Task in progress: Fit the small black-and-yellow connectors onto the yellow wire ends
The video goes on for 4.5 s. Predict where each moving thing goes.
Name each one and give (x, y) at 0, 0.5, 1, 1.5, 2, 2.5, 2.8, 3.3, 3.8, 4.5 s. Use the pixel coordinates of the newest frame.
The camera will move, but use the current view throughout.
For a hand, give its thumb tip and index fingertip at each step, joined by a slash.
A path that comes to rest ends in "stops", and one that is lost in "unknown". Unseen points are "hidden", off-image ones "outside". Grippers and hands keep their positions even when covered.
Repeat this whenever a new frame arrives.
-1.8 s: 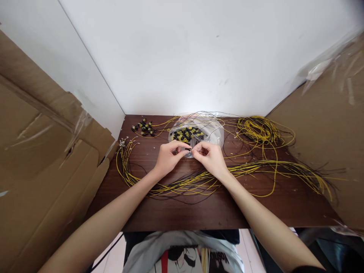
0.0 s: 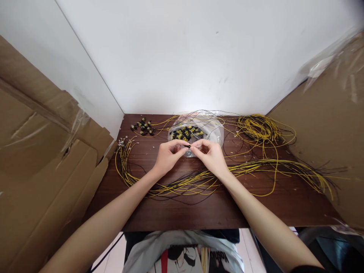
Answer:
yellow and black wire pair: (223, 122) (223, 122) (223, 123) (223, 123) (223, 123) (222, 123) (222, 123) (218, 190) (219, 201) (219, 202)
left hand: (188, 149)/(189, 146) (188, 149)/(190, 146) (186, 147)/(187, 143) (188, 148)/(188, 144) (187, 149)/(189, 146) (189, 150)/(191, 147) (187, 144)/(188, 143) (187, 147)/(190, 147) (190, 150)/(192, 153) (191, 151)/(193, 153)

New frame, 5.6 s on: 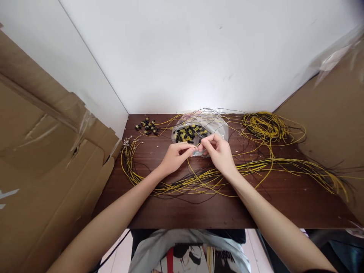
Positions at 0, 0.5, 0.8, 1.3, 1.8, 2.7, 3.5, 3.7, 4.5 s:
small black-and-yellow connector: (196, 148) (195, 147) (195, 147) (195, 148) (195, 149) (196, 147) (195, 146) (203, 143) (204, 144)
yellow and black wire pair: (225, 195) (223, 191) (223, 190) (221, 190) (220, 190) (218, 188) (217, 186) (217, 178) (217, 177)
left hand: (194, 150)/(196, 155) (194, 150)/(196, 156) (195, 150)/(197, 153) (194, 150)/(198, 153) (195, 150)/(198, 153) (195, 149)/(197, 154) (194, 148)/(196, 151) (193, 145)/(196, 146) (192, 144)/(195, 144)
right hand: (202, 139)/(202, 144) (198, 142)/(199, 144) (198, 142)/(200, 145) (198, 142)/(200, 144) (199, 142)/(201, 144) (198, 144)/(199, 148) (198, 145)/(202, 137) (206, 138)/(207, 132) (214, 142)/(221, 142)

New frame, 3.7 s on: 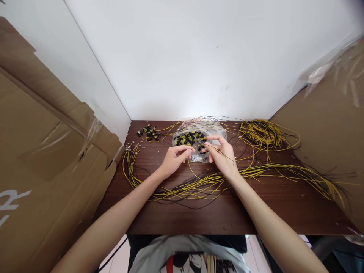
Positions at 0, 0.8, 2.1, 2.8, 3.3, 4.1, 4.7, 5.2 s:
small black-and-yellow connector: (202, 149) (204, 149) (196, 152) stops
yellow and black wire pair: (216, 184) (216, 182) (217, 180) (217, 178) (215, 175) (213, 174) (217, 173) (220, 171)
left hand: (193, 151)/(196, 152) (192, 150)/(195, 150) (195, 154)/(196, 158) stops
right hand: (205, 144)/(206, 139) (212, 148)/(219, 149) (201, 147)/(199, 151) (198, 149)/(198, 148) (196, 151)/(197, 148) (198, 149)/(198, 147) (194, 153)/(195, 152) (196, 150)/(197, 152)

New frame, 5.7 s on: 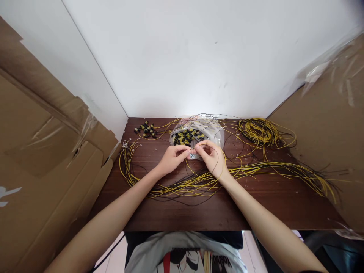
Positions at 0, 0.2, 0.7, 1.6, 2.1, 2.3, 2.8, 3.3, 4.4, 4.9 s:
small black-and-yellow connector: (193, 149) (194, 149) (193, 148) (193, 149) (194, 150) (194, 149) (194, 149) (194, 150) (177, 137) (175, 136)
yellow and black wire pair: (222, 166) (226, 164) (231, 164) (237, 167) (244, 166) (244, 167) (249, 170) (253, 172) (239, 159) (239, 154)
left hand: (192, 152)/(192, 159) (192, 152)/(192, 159) (193, 152)/(192, 158) (193, 153)/(193, 157) (192, 152)/(194, 156) (192, 152)/(193, 157) (192, 153)/(194, 156) (192, 152)/(194, 156) (179, 137)/(180, 138) (175, 135)/(176, 137)
right hand: (195, 146)/(196, 149) (196, 146)/(197, 146) (195, 147)/(195, 146) (194, 148)/(195, 149) (197, 145)/(198, 147) (199, 144)/(199, 143) (197, 145)/(197, 146) (196, 146)/(197, 148) (197, 150)/(198, 158) (211, 136)/(205, 146)

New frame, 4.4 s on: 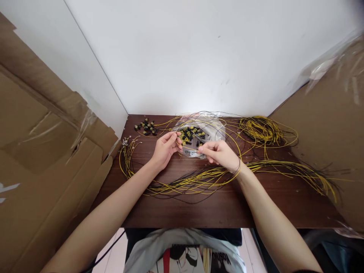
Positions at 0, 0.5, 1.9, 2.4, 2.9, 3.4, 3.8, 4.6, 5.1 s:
small black-and-yellow connector: (177, 134) (176, 133) (197, 145) (199, 145) (201, 143) (197, 144) (199, 143) (196, 146) (196, 146)
yellow and black wire pair: (240, 157) (240, 152) (252, 170) (252, 169) (251, 167) (254, 167) (255, 172) (257, 179) (258, 182)
left hand: (179, 134)/(180, 135) (176, 132)/(177, 135) (193, 150)/(195, 152) (193, 151)/(197, 152) (193, 151)/(197, 152) (194, 151)/(196, 152) (195, 150)/(196, 152) (194, 150)/(195, 155) (195, 151)/(194, 156)
right hand: (198, 147)/(199, 156) (212, 133)/(206, 144) (198, 143)/(198, 146) (200, 141)/(200, 146) (205, 137)/(205, 142) (199, 141)/(197, 146) (204, 137)/(202, 140) (196, 144)/(197, 145) (196, 144)/(197, 145)

